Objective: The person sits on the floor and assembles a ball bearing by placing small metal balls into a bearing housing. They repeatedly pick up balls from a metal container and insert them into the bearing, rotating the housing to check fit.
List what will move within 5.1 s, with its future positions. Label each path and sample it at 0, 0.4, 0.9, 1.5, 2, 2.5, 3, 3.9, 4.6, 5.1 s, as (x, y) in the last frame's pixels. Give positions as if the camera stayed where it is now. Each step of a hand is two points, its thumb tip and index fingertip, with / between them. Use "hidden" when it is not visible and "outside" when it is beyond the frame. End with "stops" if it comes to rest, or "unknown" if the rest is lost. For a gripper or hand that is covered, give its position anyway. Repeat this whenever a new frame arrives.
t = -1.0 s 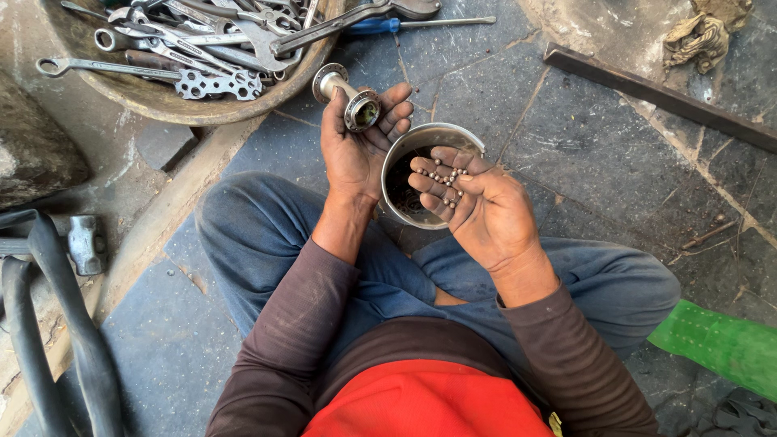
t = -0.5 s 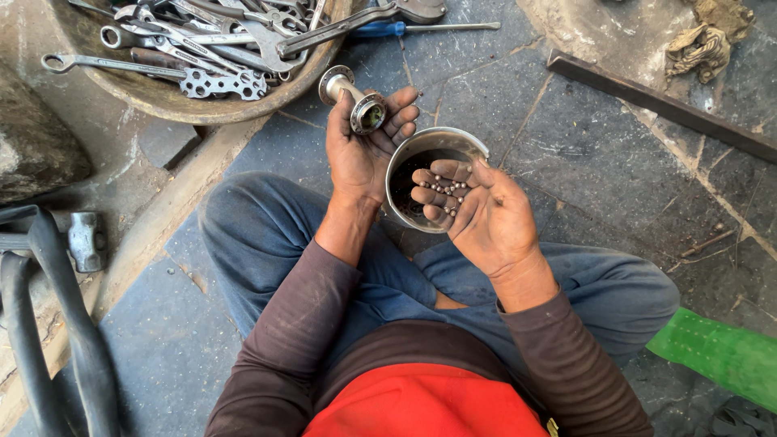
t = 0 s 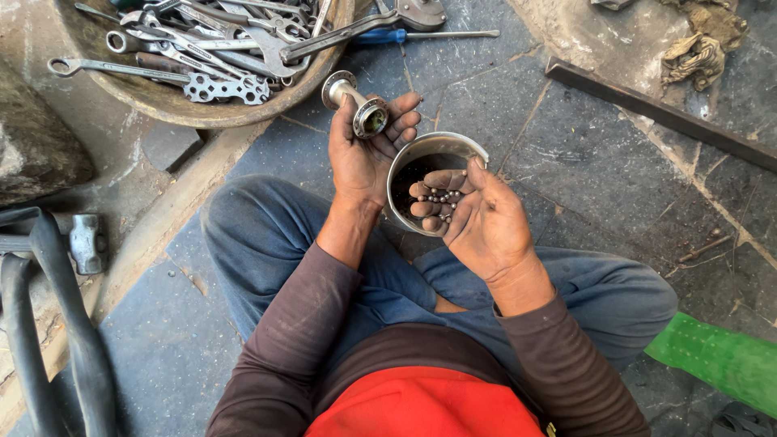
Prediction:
silver flanged bicycle hub: (356, 104) (355, 104) (356, 103) (352, 97) (352, 101) (354, 102) (356, 102) (377, 106) (377, 104) (371, 120)
handful of small steel bearing balls: (442, 200) (440, 195) (449, 204) (445, 201) (439, 204) (444, 211) (448, 208) (419, 186) (424, 180) (431, 175)
left hand: (343, 98)/(381, 103) (343, 99)/(381, 103) (343, 94)/(382, 99) (332, 93)/(374, 89) (333, 97)/(381, 97) (335, 99)/(383, 99) (339, 100)/(385, 102) (362, 107)/(407, 113) (360, 99)/(408, 107) (362, 107)/(399, 126)
right hand: (481, 159)/(432, 179) (463, 187)/(427, 166) (470, 165)/(441, 186) (454, 181)/(428, 160) (454, 188)/(425, 164) (454, 182)/(439, 175) (453, 185)/(440, 170) (412, 148)/(411, 151) (425, 146)/(411, 146) (440, 144)/(422, 139)

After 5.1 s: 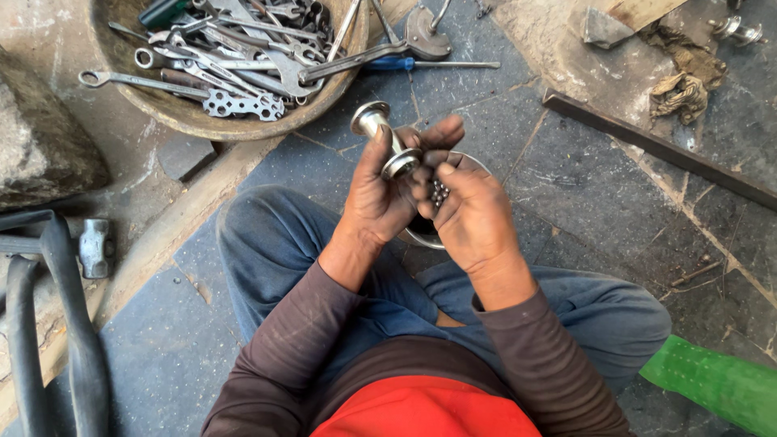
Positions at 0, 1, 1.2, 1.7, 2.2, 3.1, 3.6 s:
handful of small steel bearing balls: (438, 193) (438, 207) (441, 212) (426, 216) (429, 215) hidden hidden
left hand: (378, 128)/(411, 146) (370, 130)/(412, 144) (370, 133)/(412, 147) (370, 130)/(415, 144) (387, 135)/(430, 149) (386, 134)/(428, 150) (364, 124)/(433, 140)
right hand: (448, 164)/(431, 159) (446, 181)/(431, 170) (447, 172)/(433, 173) (425, 186)/(419, 179) (419, 177)/(425, 176) (420, 175)/(423, 171) (426, 166)/(417, 168)

